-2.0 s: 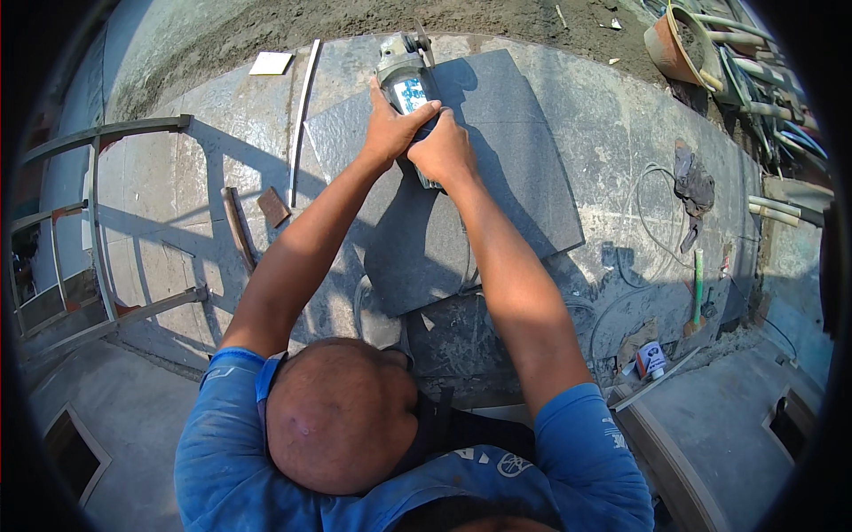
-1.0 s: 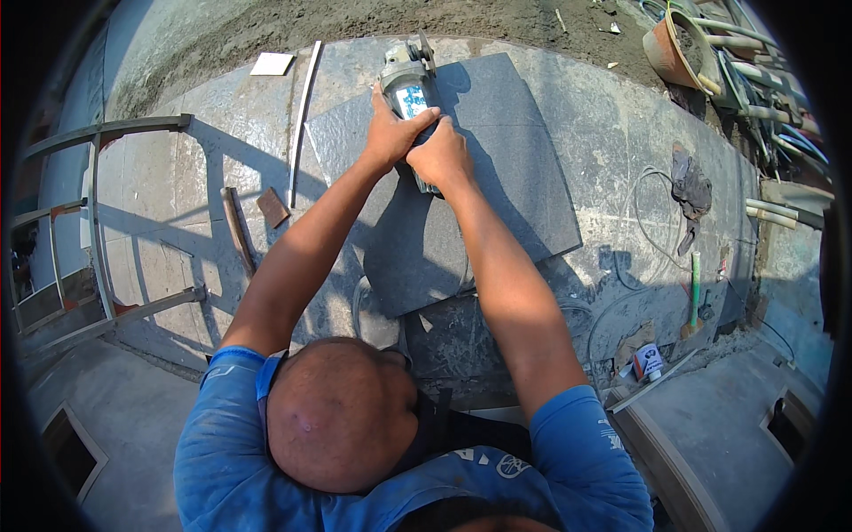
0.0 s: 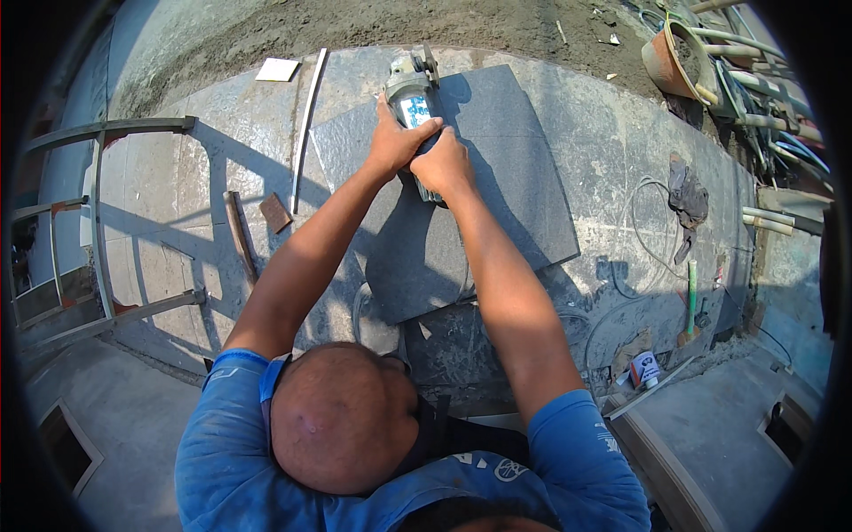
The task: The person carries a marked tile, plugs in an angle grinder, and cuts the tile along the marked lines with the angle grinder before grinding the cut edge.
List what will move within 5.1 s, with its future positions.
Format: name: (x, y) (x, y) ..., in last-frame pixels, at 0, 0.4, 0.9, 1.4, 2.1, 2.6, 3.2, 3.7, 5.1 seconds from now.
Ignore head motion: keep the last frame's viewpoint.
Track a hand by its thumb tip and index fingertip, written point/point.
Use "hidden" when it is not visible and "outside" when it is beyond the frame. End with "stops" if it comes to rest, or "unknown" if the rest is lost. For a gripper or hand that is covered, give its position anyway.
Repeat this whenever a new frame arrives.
angle grinder: (418, 117) (418, 118) (417, 119) (420, 120) (420, 129) (420, 130) (427, 146) (428, 148) (433, 169)
left hand: (438, 122)/(379, 95) (438, 124)/(378, 98) (439, 126)/(382, 100) (438, 127)/(388, 103) (442, 137)/(385, 109) (443, 139)/(386, 112) (447, 154)/(389, 123) (450, 157)/(391, 124) (454, 179)/(393, 144)
right hand: (417, 159)/(441, 139) (420, 160)/(442, 141) (422, 163)/(443, 142) (422, 166)/(443, 144) (419, 177)/(445, 153) (424, 178)/(445, 157) (430, 192)/(449, 172) unknown

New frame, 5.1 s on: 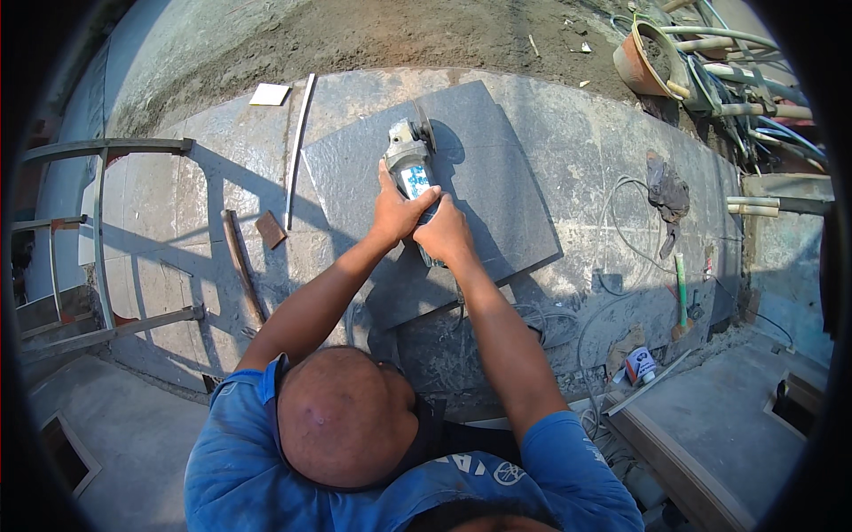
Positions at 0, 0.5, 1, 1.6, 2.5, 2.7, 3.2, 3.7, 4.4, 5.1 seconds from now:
angle grinder: (417, 182) (418, 186) (414, 171) (402, 137) (404, 144) (406, 148) (408, 158) (410, 166) (412, 175) (413, 179)
left hand: (436, 191)/(379, 161) (438, 193)/(380, 161) (435, 179)/(378, 151) (422, 142)/(371, 121) (422, 149)/(372, 125) (424, 154)/(371, 130) unknown

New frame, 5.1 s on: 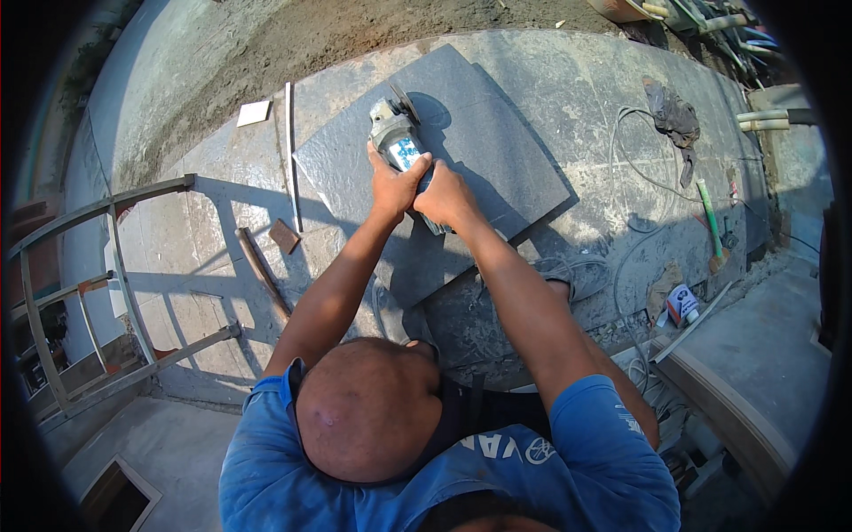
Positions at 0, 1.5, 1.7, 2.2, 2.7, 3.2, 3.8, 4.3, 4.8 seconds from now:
angle grinder: (405, 154) (565, 125) (550, 120) (492, 119) (416, 130) (362, 142) stops
large dark gray tile: (434, 172) (430, 167) (433, 157) (446, 159) (452, 154) stops
left hand: (427, 157)/(372, 141) (332, 203)/(329, 223) (363, 214)/(371, 230) (436, 236)/(444, 260) (385, 169)/(369, 155) (377, 134)/(330, 130) stops
right hand: (414, 198)/(436, 175) (534, 175)/(552, 153) (522, 174)/(540, 152) (473, 180)/(493, 154) (418, 185)/(440, 154) (378, 186)/(396, 156) stops

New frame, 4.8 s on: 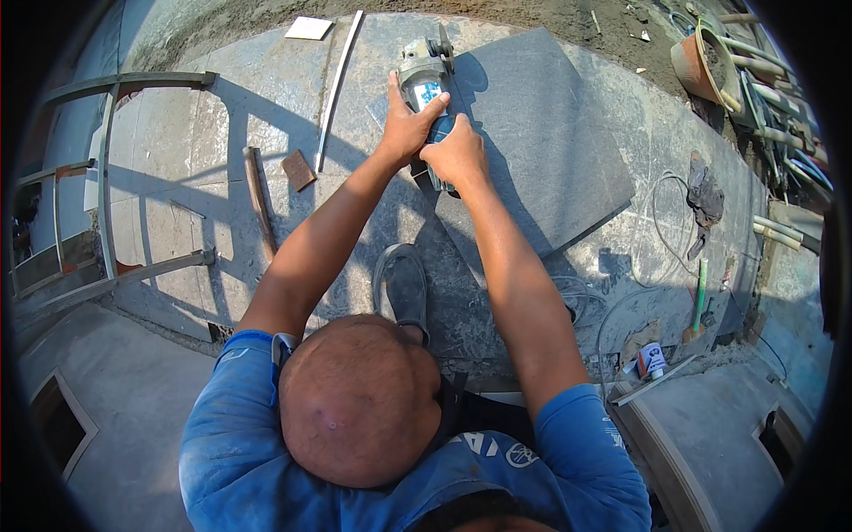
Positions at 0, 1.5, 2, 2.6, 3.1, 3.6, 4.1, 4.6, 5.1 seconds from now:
angle grinder: (431, 101) (428, 98) (427, 100) (431, 107) (433, 110) (432, 109) (433, 116) (435, 117) (438, 122)
left hand: (446, 98)/(396, 78) (452, 96)/(387, 74) (451, 98)/(386, 76) (454, 104)/(389, 81) (456, 108)/(391, 84) (441, 104)/(386, 86) (393, 114)/(384, 118) (393, 119)/(396, 116) (395, 120)/(397, 113)

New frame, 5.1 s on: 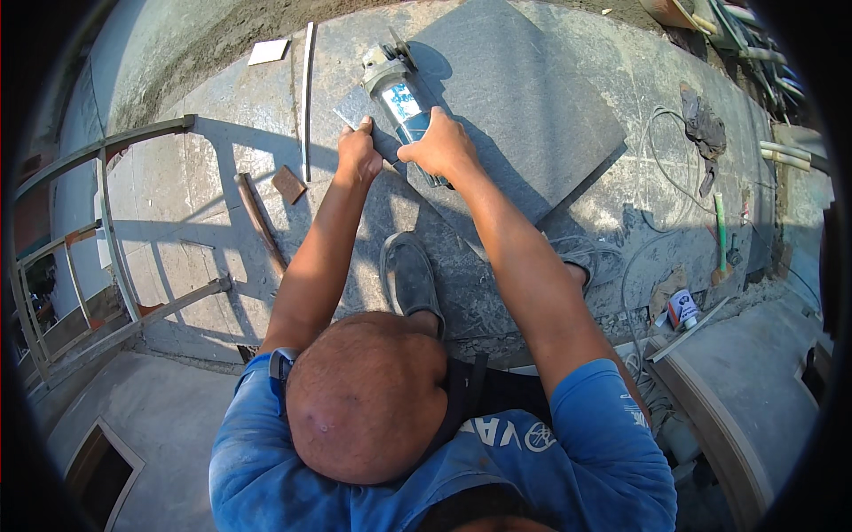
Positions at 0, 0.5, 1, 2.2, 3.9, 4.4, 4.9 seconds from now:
angle grinder: (405, 108) (407, 111) (408, 113) (413, 120) hidden (422, 137) (425, 138)
right hand: (405, 159)/(440, 115) (409, 163)/(444, 119) (410, 164)/(443, 123) (418, 175)/(451, 131) unknown

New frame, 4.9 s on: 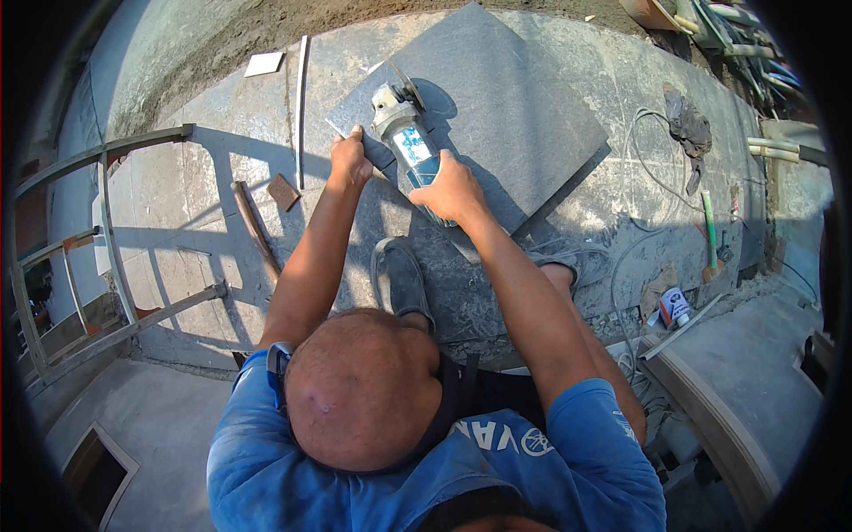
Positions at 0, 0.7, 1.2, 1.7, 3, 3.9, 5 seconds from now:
angle grinder: (411, 145) (417, 157) (417, 157) (421, 164) hidden (423, 163) (398, 123)
right hand: (415, 197)/(447, 156) (422, 205)/(450, 167) (423, 206)/(449, 170) (428, 213)/(453, 178) unknown

